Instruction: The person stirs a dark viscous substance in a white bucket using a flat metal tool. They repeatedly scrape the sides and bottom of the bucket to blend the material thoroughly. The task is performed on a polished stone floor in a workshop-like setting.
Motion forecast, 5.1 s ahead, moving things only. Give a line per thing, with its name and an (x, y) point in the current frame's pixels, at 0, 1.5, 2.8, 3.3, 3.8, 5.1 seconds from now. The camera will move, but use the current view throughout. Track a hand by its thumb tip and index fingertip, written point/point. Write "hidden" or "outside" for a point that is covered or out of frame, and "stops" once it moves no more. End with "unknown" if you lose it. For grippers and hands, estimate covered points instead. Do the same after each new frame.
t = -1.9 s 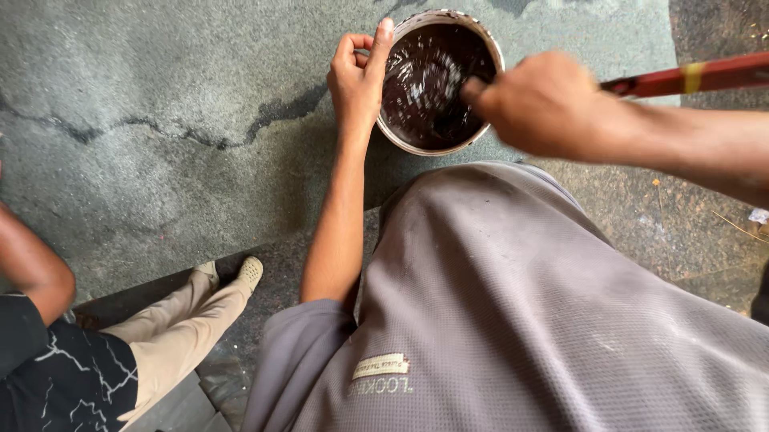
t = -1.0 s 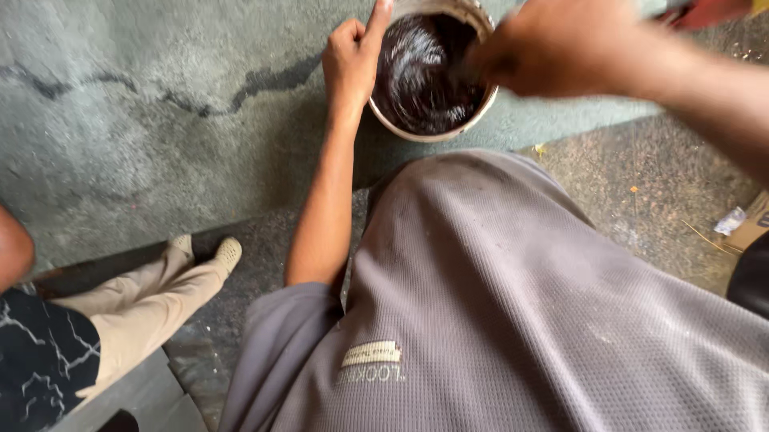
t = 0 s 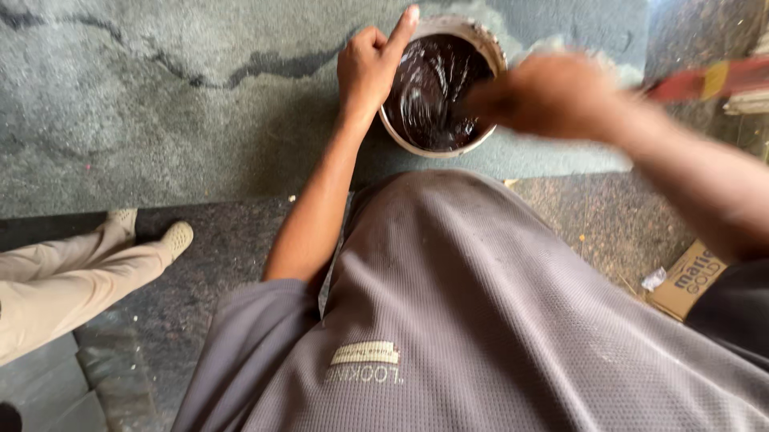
flat metal tool with red handle: (613, 96) (588, 110) (652, 55) (635, 36) (628, 87) (581, 133)
white bucket of dark paste: (439, 86) (446, 80) (459, 77) (461, 70) (453, 81) (441, 113)
left hand: (413, 20)/(382, 64) (417, 16)/(389, 61) (437, 7)/(407, 50) outside/(410, 46) (418, 18)/(395, 62) (396, 44)/(374, 83)
right hand: (474, 111)/(478, 108) (492, 103)/(495, 104) (504, 100)/(507, 97) (497, 64)/(482, 53) (504, 77)/(503, 72) (544, 134)/(539, 135)

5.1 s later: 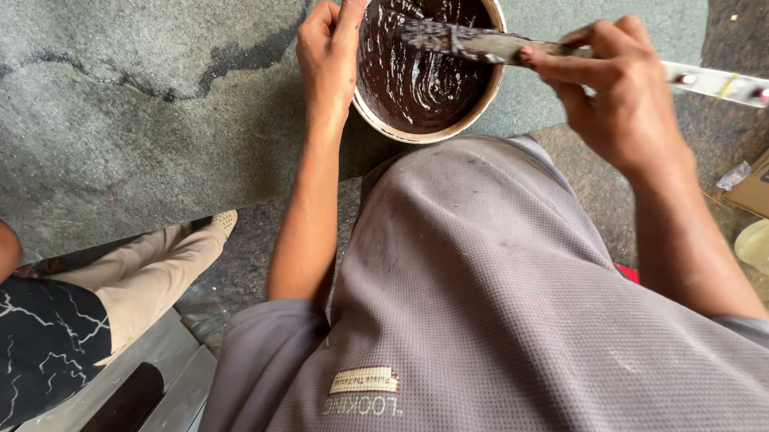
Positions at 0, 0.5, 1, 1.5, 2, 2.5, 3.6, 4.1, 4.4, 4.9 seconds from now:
flat metal tool with red handle: (589, 60) (684, 37) (614, 23) (643, 55) (670, 30) (609, 7) (606, 13) outside outside outside
white bucket of dark paste: (427, 60) (433, 60) (426, 32) (427, 28) (423, 32) (422, 35) (422, 34) (435, 44) (436, 48) (454, 38)
left hand: outside/(344, 45) outside/(353, 44) outside/(350, 26) outside/(353, 21) outside/(347, 29) outside/(341, 33) (361, 89)/outside (348, 8)/(357, 36) outside/(363, 37) outside/(385, 24)
right hand: (544, 69)/(538, 72) (648, 62)/(643, 56) (595, 26)/(593, 3) (592, 43)/(610, 63) outside/(651, 6) outside outside/(590, 4) outside outside outside

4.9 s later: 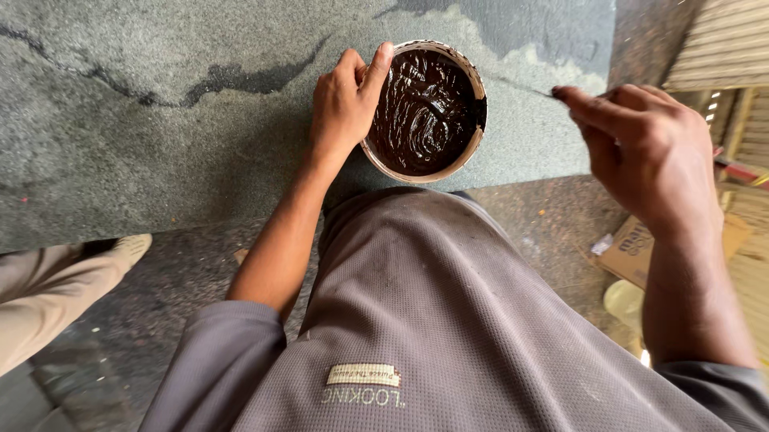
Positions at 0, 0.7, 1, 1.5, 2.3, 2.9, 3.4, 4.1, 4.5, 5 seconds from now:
flat metal tool with red handle: (619, 120) (653, 56) (639, 44) (569, 86) (550, 61) (569, 50) (592, 38) (569, 70) (562, 7) (588, 65)
white bucket of dark paste: (422, 112) (470, 74) (466, 67) (433, 66) (414, 76) (422, 76) (426, 74) (430, 70) stops
left hand: (385, 54)/(365, 88) (424, 26)/(417, 52) (426, 13)/(415, 46) (384, 14)/(373, 53) (357, 31)/(349, 69) (366, 29)/(358, 66) (368, 30)/(361, 68) (372, 24)/(362, 66) (374, 21)/(370, 58) (380, 19)/(369, 60)
right hand: (578, 108)/(565, 99) (577, 96)/(573, 84) (550, 82)/(542, 72) (479, 89)/(471, 68) (455, 76)/(457, 72) (471, 67)/(467, 52) (447, 86)/(459, 80) (472, 70)/(506, 81) (511, 52)/(520, 52) (481, 87)/(471, 85)

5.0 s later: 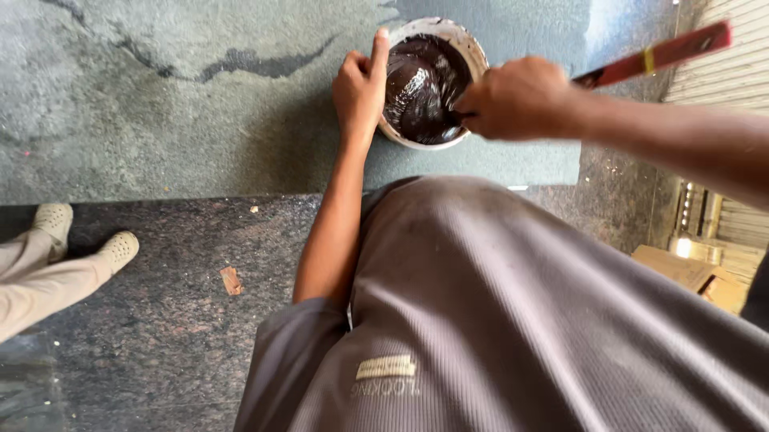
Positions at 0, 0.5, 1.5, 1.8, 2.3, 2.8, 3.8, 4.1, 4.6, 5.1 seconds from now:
flat metal tool with red handle: (567, 86) (554, 94) (533, 111) (542, 106) (584, 68) (556, 110) (566, 100) (564, 96) (559, 101) (594, 54)
left hand: (385, 35)/(372, 75) (373, 39)/(366, 75) (376, 40)/(369, 77) (376, 42)/(368, 80) (379, 45)/(369, 83) (380, 42)/(371, 80) (373, 39)/(367, 76) (371, 40)/(364, 80) (375, 36)/(366, 78) (390, 22)/(378, 58)
right hand: (472, 102)/(463, 103) (469, 95)/(464, 93) (453, 95)/(474, 104) (462, 95)/(472, 102) (454, 88)/(467, 100) (452, 109)/(444, 102) (468, 86)/(465, 70) (457, 109)/(448, 98) (467, 87)/(484, 99) (465, 81)/(455, 90)

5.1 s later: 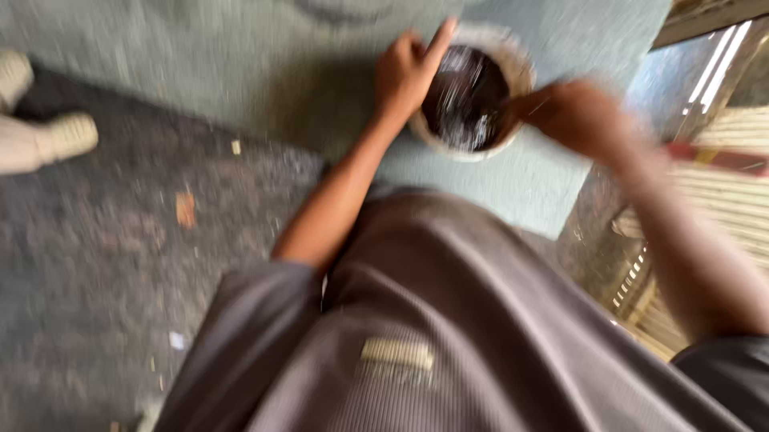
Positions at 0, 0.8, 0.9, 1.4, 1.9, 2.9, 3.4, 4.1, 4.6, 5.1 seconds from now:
flat metal tool with red handle: (619, 137) (574, 162) (557, 168) (582, 164) (531, 174) (541, 188) (565, 205) (611, 185) (650, 59) (705, 59)
white bucket of dark paste: (472, 92) (466, 93) (463, 96) (446, 97) (440, 98) (439, 100) (440, 96) (449, 88) (469, 83) (489, 83)
left hand: (450, 27)/(423, 56) (442, 33)/(416, 67) (438, 31)/(413, 67) (421, 30)/(396, 66) (409, 32)/(386, 69) (405, 34)/(383, 66) (404, 36)/(384, 66) (389, 78)/(355, 45) (437, 35)/(421, 61) (468, 28)/(445, 54)
right hand: (499, 112)/(485, 117) (508, 126)/(517, 124) (475, 140)/(475, 125) (485, 128)/(477, 115) (505, 152)/(490, 135) (515, 158)/(515, 176) (539, 177)/(540, 198) (601, 156)/(595, 173) (606, 62)/(570, 62) (619, 82)/(618, 76)

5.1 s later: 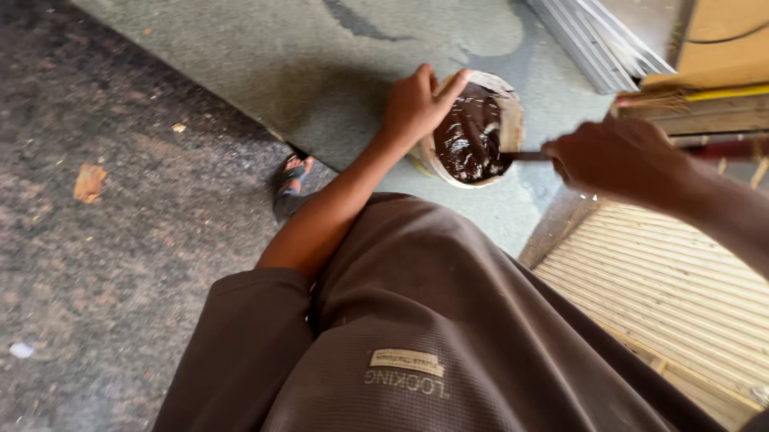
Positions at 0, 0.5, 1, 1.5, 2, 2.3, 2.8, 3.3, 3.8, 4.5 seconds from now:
flat metal tool with red handle: (625, 154) (571, 197) (548, 200) (532, 213) (523, 209) (540, 201) (527, 212) (548, 194) (533, 205) (534, 204)
white bucket of dark paste: (469, 130) (455, 131) (445, 133) (441, 136) (435, 138) (436, 140) (437, 139) (441, 138) (446, 136) (439, 131)
left hand: (466, 78)/(437, 94) (444, 82)/(416, 102) (430, 79)/(402, 100) (428, 79)/(398, 100) (422, 79)/(394, 101) (423, 79)/(396, 99) (424, 80)/(399, 101) (428, 79)/(401, 102) (437, 78)/(406, 99) (427, 82)/(402, 97)
right hand: (566, 155)/(563, 151) (475, 174)/(467, 166) (493, 159)/(492, 154) (455, 171)/(448, 154) (472, 160)/(470, 162) (477, 156)/(472, 157) (459, 167)/(453, 173) (481, 156)/(482, 159) (485, 174)/(486, 162) (493, 175)/(493, 160)

